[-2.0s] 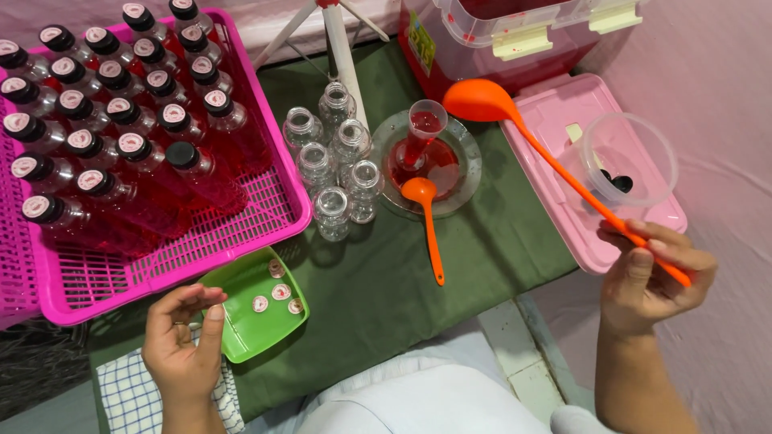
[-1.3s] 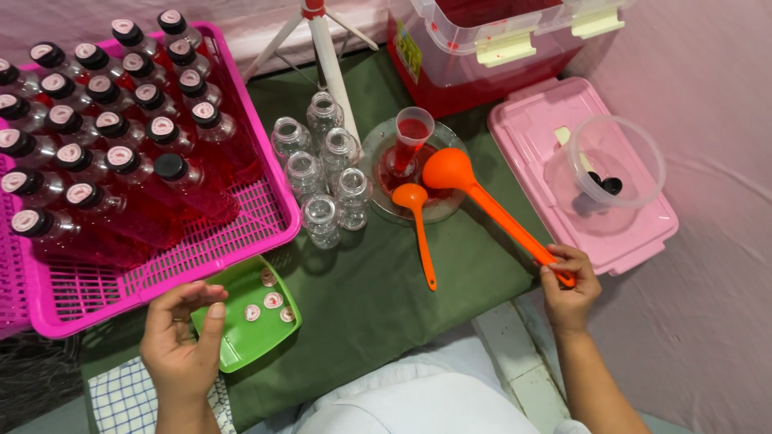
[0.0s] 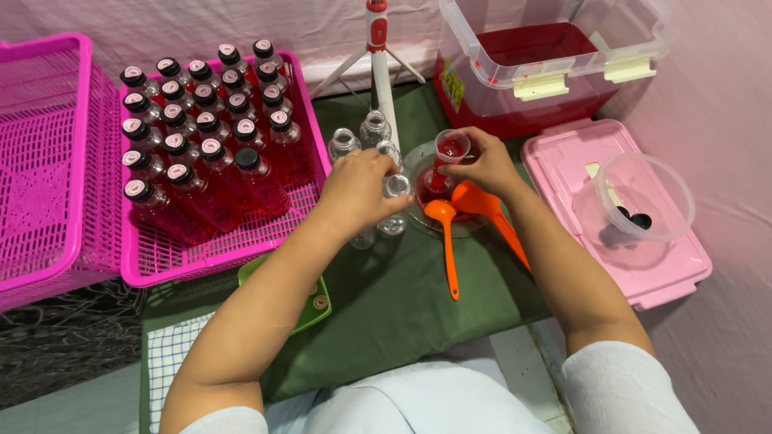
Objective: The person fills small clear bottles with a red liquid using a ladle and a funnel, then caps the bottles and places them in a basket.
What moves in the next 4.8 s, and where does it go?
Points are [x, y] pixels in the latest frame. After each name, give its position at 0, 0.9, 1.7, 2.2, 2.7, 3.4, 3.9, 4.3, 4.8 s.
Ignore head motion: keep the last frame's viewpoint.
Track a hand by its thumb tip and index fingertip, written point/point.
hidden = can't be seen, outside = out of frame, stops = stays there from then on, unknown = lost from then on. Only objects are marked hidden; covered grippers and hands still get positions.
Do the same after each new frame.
clear conical measuring cup: [448, 159] [479, 109] [486, 109] [489, 106] [487, 105] [484, 104] [481, 103] [476, 105] [470, 111]
small clear uncapped bottle: [393, 205] [430, 175] stops
left hand: [408, 198]/[392, 178] [459, 154]/[440, 135] [467, 154]/[442, 138] [466, 153]/[442, 137] [463, 153]/[439, 138] [463, 155]/[437, 139] [460, 156]/[438, 139] stops
right hand: [440, 173]/[447, 137] [470, 134]/[475, 76] [471, 132]/[469, 80] [487, 128]/[471, 76] [485, 120]/[469, 75] [486, 112]/[465, 76] [487, 106]/[458, 81] [484, 101]/[452, 88] [468, 123]/[454, 82]

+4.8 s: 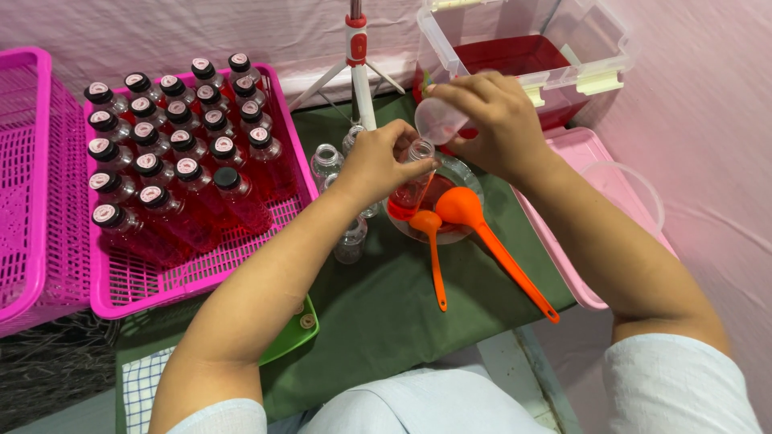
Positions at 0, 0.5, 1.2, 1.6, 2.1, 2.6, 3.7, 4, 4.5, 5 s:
large orange ladle: [492, 245] [492, 245] [492, 245] [505, 234] [611, 75] [517, 52] [578, 21] [582, 15] [582, 76] [563, 116]
clear conical measuring cup: [449, 118] [442, 162] [441, 172] stops
small clear uncapped bottle: [411, 183] [386, 203] [388, 226] stops
left hand: [436, 165]/[415, 150] [406, 191]/[390, 172] [402, 222]/[388, 200] [399, 229]/[390, 189] [248, 243]/[241, 219] [159, 329]/[155, 318] [167, 328]/[166, 317] [173, 324]/[170, 314] [180, 319]/[178, 310] [185, 319]/[182, 311]
right hand: [447, 129]/[432, 90] [433, 178]/[449, 138] [499, 267]/[517, 239] [529, 281]/[543, 269] [634, 171]/[636, 138] [539, 54]/[540, 40] outside outside [734, 38]/[743, 29] [694, 87]/[707, 83]

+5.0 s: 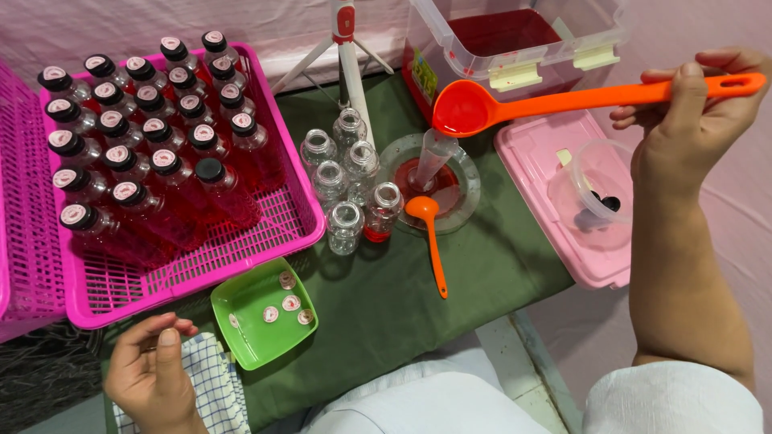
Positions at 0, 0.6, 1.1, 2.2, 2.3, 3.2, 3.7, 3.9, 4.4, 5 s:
large orange ladle: [567, 101] [568, 109] [567, 117] [507, 169] [539, 138] [517, 37] [568, 13] [577, 10] [570, 101] [565, 124]
left hand: [170, 327]/[167, 319] [173, 326]/[168, 318] [173, 325]/[168, 317] [176, 325]/[173, 316] [176, 324]/[172, 316] [168, 329]/[166, 320] [179, 321]/[177, 313] [180, 322]/[176, 314] [185, 321]/[182, 313] [189, 321]/[187, 313]
right hand: [693, 65]/[706, 62] [691, 81]/[701, 79] [676, 96]/[695, 96] [558, 238]/[558, 233] [644, 212]/[638, 191] [589, 3]/outside outside outside [687, 68]/[703, 64] [671, 109]/[687, 102]

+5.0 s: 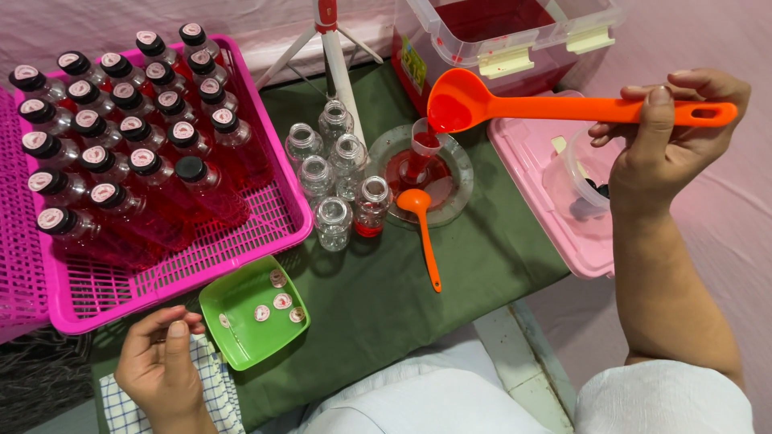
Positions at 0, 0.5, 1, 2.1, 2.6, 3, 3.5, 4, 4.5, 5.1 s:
large orange ladle: [555, 107] [556, 108] [564, 83] [513, 24] [597, 166] [528, 219] [491, 227] [480, 232] stops
clear conical measuring cup: [423, 148] [423, 148] [423, 148] [423, 148] [423, 148] [423, 148] [423, 148] [423, 148] [413, 156] [404, 169]
left hand: [180, 319]/[177, 310] [180, 319]/[176, 311] [179, 318]/[176, 310] [181, 321]/[178, 313] [182, 322]/[180, 314] [204, 314]/[199, 304] [308, 273]/[304, 253] [378, 215]/[353, 180] [380, 207]/[358, 183] [385, 207]/[358, 189]
right hand: [664, 88]/[679, 81] [663, 92]/[679, 87] [701, 65]/[717, 52] [534, 86]/[530, 88] [669, 240]/[692, 252] [573, 265]/[585, 274] [527, 277]/[538, 269] [437, 182]/[456, 139] [395, 168]/[411, 131] [397, 181]/[400, 139]

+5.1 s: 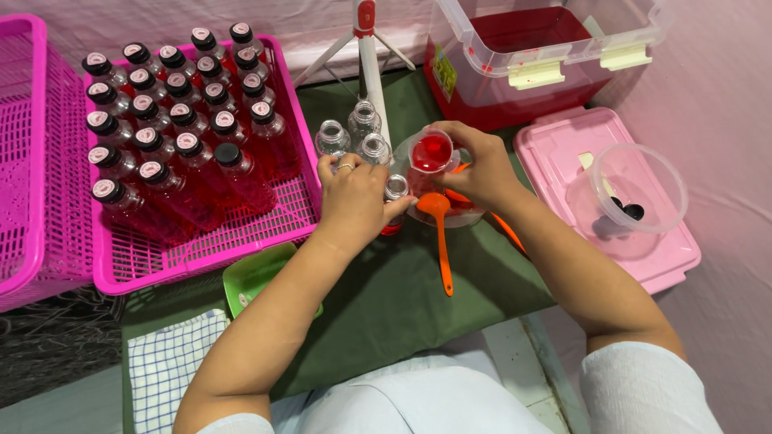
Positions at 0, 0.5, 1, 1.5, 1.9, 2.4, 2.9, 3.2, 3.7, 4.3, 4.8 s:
right hand: [422, 175]/[428, 134] [418, 178]/[420, 134] [421, 174]/[419, 132] [418, 171]/[418, 129] [420, 167]/[417, 129] [421, 166]/[416, 131] [418, 162]/[416, 131] [419, 161]/[415, 132] [422, 159]/[414, 134] [421, 158]/[413, 137] [424, 152]/[407, 139]

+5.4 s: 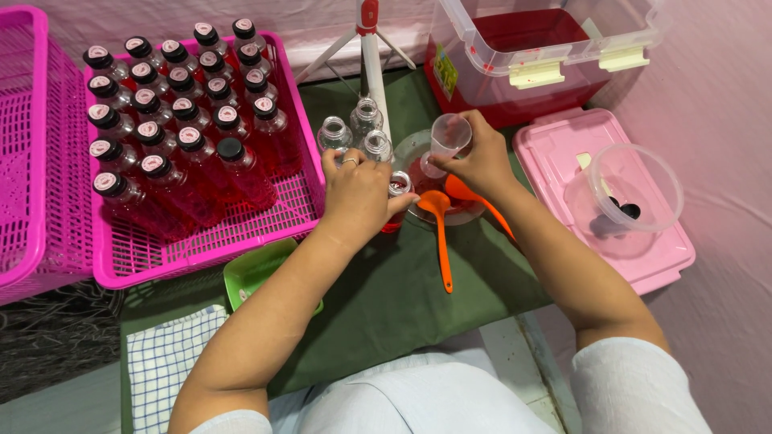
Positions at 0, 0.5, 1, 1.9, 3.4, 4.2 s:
large orange ladle: [495, 212] [495, 212] [514, 225] [525, 28] [586, 22] [555, 93]
left hand: [413, 198]/[384, 181] [381, 214]/[356, 162] [195, 279]/[181, 259] [148, 293]/[140, 274] [260, 254]/[256, 237] [329, 241]/[325, 215]
right hand: [429, 159]/[454, 124] [466, 169]/[492, 128] [523, 248]/[532, 250] [559, 36]/[548, 41] [663, 2]/[668, 12] [606, 107]/[612, 103]

